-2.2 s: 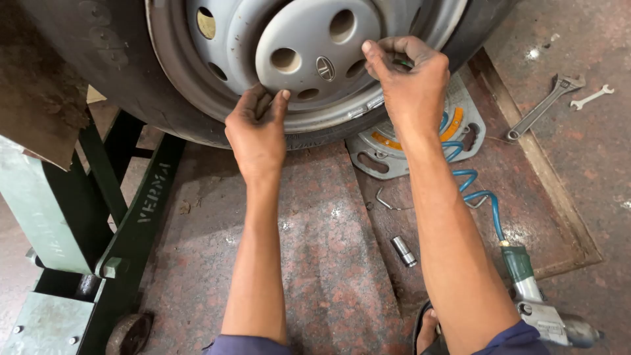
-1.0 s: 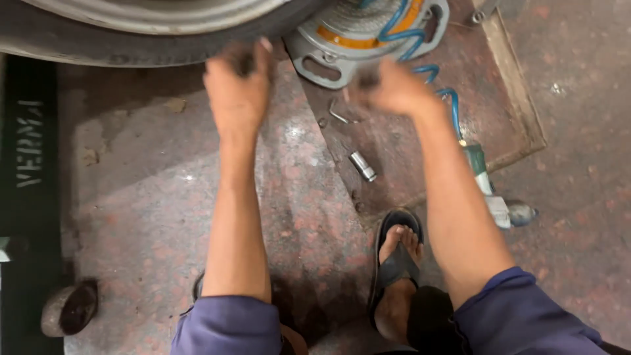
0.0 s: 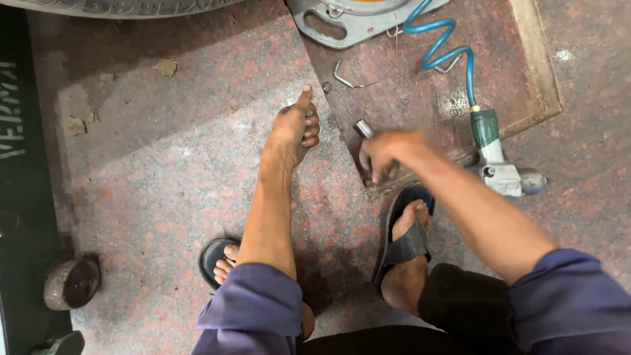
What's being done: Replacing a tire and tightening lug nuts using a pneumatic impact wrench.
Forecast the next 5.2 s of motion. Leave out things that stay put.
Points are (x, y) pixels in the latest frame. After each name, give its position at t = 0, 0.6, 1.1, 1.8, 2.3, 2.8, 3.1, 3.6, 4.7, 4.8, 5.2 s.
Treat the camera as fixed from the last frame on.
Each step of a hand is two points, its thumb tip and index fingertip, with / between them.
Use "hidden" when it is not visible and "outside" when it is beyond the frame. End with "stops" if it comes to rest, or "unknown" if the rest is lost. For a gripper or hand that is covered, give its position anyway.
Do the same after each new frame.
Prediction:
metal lug nut: (326, 87) (326, 87) (332, 75) outside outside outside hidden hidden hidden hidden hidden
left hand: (309, 89)/(307, 116) (307, 98)/(326, 120) (253, 103)/(280, 121) outside outside outside outside outside outside outside outside
right hand: (375, 181)/(369, 166) (344, 112)/(346, 108) (333, 81)/(332, 72) outside outside outside outside (356, 138)/(364, 115) outside unknown

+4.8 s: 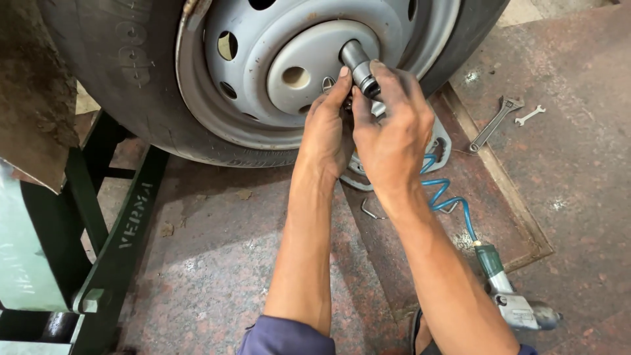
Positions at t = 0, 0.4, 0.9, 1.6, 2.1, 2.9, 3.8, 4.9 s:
chrome deep socket: (360, 67) (388, 62) (404, 86) (366, 50) (354, 50) (341, 50) (337, 52) (361, 72)
left hand: (342, 71)/(362, 80) (342, 59)/(354, 64) (326, 65)/(333, 82) (331, 60)/(360, 77) (333, 57)/(363, 82) (332, 47)/(352, 62) (297, 90)/(307, 105) (307, 100)/(311, 114)
right hand: (361, 88)/(376, 65) (361, 82)/(401, 58) (359, 81)/(370, 82) (366, 73)/(346, 113) (374, 70)/(350, 76) (337, 72)/(361, 75) (333, 60)/(354, 68) (384, 77)/(354, 104)

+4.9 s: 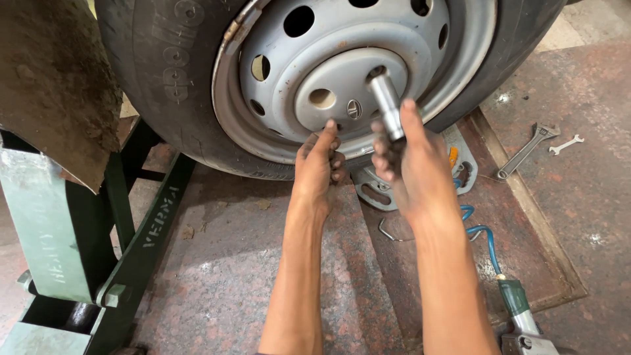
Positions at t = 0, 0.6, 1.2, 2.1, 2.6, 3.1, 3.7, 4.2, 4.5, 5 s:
chrome deep socket: (387, 106) (357, 167) (351, 170) (350, 164) (332, 142) (330, 140) (326, 144) (330, 144) (327, 146) (325, 142)
metal lug nut: hidden (323, 161) (321, 163) (330, 148) hidden hidden hidden hidden hidden hidden
left hand: (331, 122)/(334, 136) (311, 152)/(321, 150) (314, 160)/(322, 144) (325, 157)/(332, 146) (321, 133)/(330, 139) (312, 135)/(333, 146) (322, 126)/(328, 145) (326, 126)/(329, 147) (318, 125)/(339, 139) (317, 128)/(335, 142)
right hand: (411, 105)/(378, 130) (361, 187)/(366, 160) (360, 185)/(363, 160) (355, 183)/(361, 163) (327, 157)/(345, 150) (323, 147)/(336, 148) (316, 158)/(336, 150) (333, 153)/(341, 150) (334, 150)/(332, 156) (338, 144)/(324, 146)

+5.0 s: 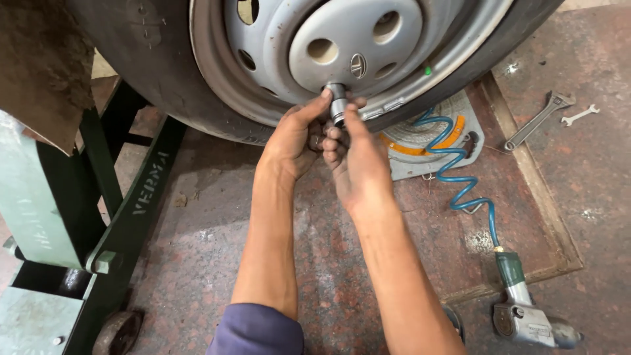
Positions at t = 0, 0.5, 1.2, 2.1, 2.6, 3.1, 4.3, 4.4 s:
chrome deep socket: (338, 104) (342, 101) (344, 104) (340, 105) (341, 104) (356, 124) (359, 131) (358, 130)
metal lug nut: hidden hidden hidden hidden (299, 181) hidden (327, 117) (329, 116)
left hand: (330, 86)/(350, 104) (334, 84)/(356, 103) (345, 89)/(339, 114) (336, 87)/(336, 112) (283, 148)/(289, 155) (313, 146)/(317, 131) (320, 125)/(318, 108) (323, 125)/(321, 112)
right hand: (353, 107)/(336, 109) (365, 107)/(335, 124) (340, 115)/(367, 107) (326, 109)/(356, 104) (329, 110)/(350, 103) (370, 129)/(354, 136) (364, 151)/(375, 121) (363, 153)/(372, 122)

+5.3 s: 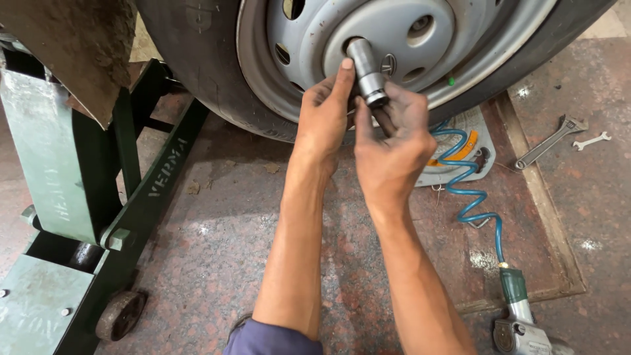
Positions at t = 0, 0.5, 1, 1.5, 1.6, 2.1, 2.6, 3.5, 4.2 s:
chrome deep socket: (367, 72) (362, 68) (360, 67) (360, 60) (358, 64) (356, 53) (365, 64) (385, 68) (382, 62)
left hand: (348, 64)/(367, 76) (339, 59)/(376, 62) (340, 61)/(386, 64) (338, 53)/(369, 56) (342, 56)/(374, 60) (339, 43)/(383, 55) (360, 39)/(379, 68) (368, 61)/(380, 86) (372, 42)/(393, 61)
right hand: (363, 103)/(387, 84) (355, 93)/(373, 73) (351, 93)/(370, 83) (366, 90)/(367, 54) (360, 96)/(361, 60) (356, 59)/(359, 95) (350, 74)/(373, 76) (407, 79)/(356, 104) (394, 78)/(343, 109)

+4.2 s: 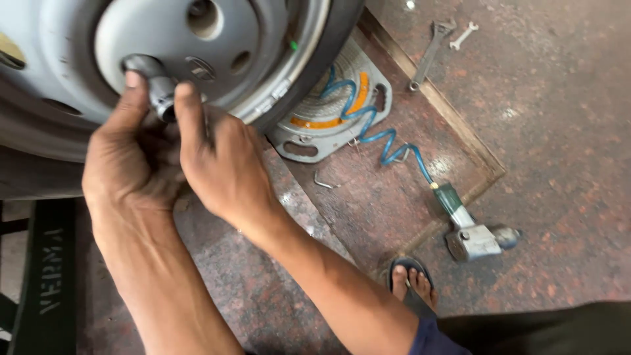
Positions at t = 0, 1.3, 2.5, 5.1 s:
chrome deep socket: (158, 87) (241, 124) hidden outside
left hand: (115, 76)/(160, 84) (219, 126)/(239, 101) unknown
right hand: (187, 97)/(163, 149) (282, 130)/(254, 144) unknown

